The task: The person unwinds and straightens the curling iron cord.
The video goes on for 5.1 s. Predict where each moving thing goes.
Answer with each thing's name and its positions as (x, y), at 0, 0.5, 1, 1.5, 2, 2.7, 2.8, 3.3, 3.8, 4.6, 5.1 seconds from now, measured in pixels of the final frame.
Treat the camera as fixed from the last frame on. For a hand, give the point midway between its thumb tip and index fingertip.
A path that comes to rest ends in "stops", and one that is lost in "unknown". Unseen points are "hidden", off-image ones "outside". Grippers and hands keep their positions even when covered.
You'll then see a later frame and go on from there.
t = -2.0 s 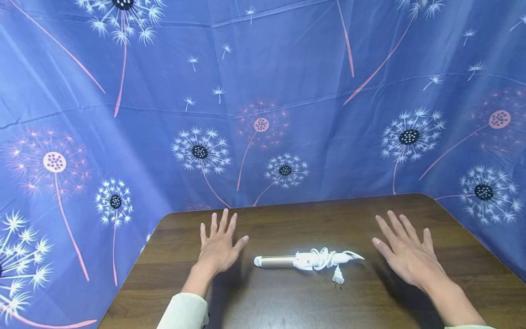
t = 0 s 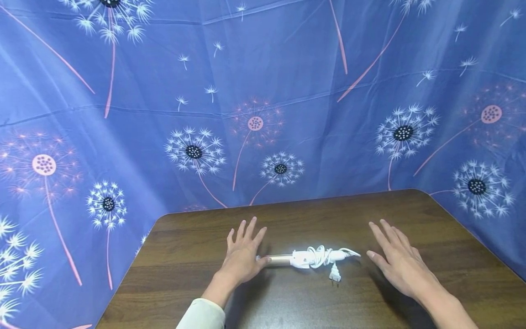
left hand: (273, 244) (276, 253) (278, 259) (279, 262) (280, 263) (281, 264) (280, 263) (278, 262) (278, 257) (278, 253) (281, 256)
right hand: (376, 237) (374, 243) (372, 245) (373, 248) (374, 251) (372, 254) (373, 254) (374, 253) (374, 252) (376, 249) (367, 245)

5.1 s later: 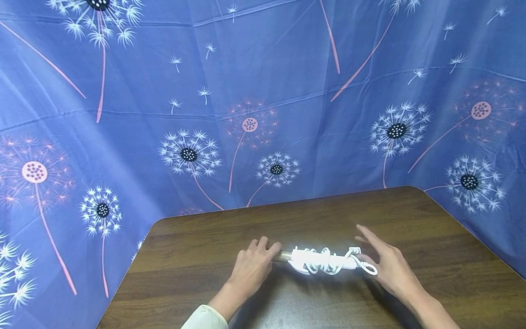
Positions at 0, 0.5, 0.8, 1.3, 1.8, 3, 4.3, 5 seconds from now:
white curling iron with cord: (302, 259) (302, 258) (302, 255) (298, 252) (294, 248) (283, 242) (265, 235) (258, 234)
left hand: (279, 257) (278, 256) (278, 256) (275, 257) (273, 254) (264, 249) (243, 243) (237, 244)
right hand: (364, 244) (366, 243) (370, 243) (375, 237) (378, 234) (386, 233) (401, 221) (411, 218)

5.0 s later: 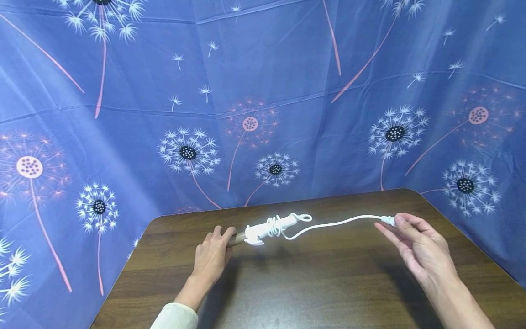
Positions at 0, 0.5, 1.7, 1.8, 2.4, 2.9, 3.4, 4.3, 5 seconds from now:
right hand: (409, 220) (413, 218) (393, 246) (391, 247) (388, 255) (386, 259) (375, 257) (338, 238) (317, 249)

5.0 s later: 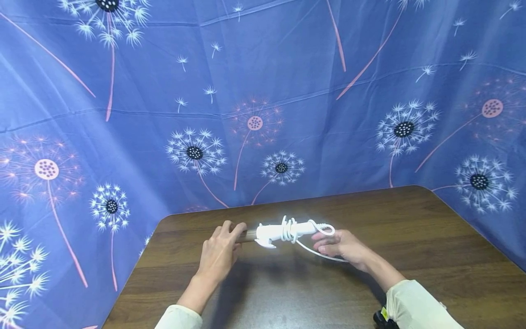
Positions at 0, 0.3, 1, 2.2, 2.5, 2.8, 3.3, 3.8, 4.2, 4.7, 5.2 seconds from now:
white curling iron with cord: (269, 233) (269, 233) (271, 241) (259, 229) (256, 226) (261, 234) (261, 236) (244, 220) (248, 221) (251, 221) (254, 221)
left hand: (246, 239) (247, 239) (248, 244) (237, 243) (237, 240) (239, 241) (236, 242) (226, 239) (227, 238) (230, 237) (235, 236)
right hand: (323, 247) (318, 254) (328, 230) (349, 214) (348, 214) (351, 206) (375, 193) (380, 196) (360, 211) (356, 233) (356, 239)

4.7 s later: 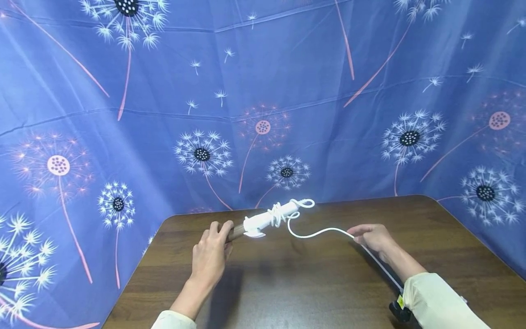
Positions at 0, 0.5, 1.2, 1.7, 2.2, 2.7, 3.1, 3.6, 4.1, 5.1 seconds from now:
white curling iron with cord: (256, 223) (260, 223) (263, 224) (265, 226) (267, 227) (269, 228) (267, 227) (264, 232) (260, 235) (253, 226)
left hand: (235, 238) (240, 238) (242, 238) (244, 239) (246, 241) (249, 240) (248, 241) (245, 245) (240, 248) (234, 243)
right hand: (360, 240) (361, 245) (341, 224) (327, 221) (316, 220) (307, 220) (311, 217) (323, 209) (334, 201) (347, 202)

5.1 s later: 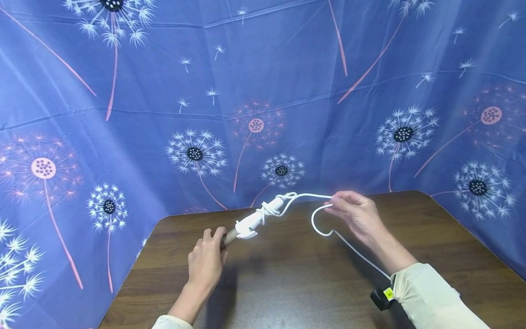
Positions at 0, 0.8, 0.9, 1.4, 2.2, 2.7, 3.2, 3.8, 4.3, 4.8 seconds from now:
white curling iron with cord: (247, 226) (249, 234) (248, 232) (237, 221) (221, 215) (224, 231) (207, 216) (202, 208) (207, 205) (209, 205)
left hand: (229, 244) (227, 244) (226, 245) (219, 246) (206, 245) (201, 246) (190, 244) (190, 237) (193, 234) (195, 233)
right hand: (341, 200) (354, 186) (357, 186) (363, 187) (362, 187) (375, 178) (384, 183) (354, 205) (349, 215) (347, 209)

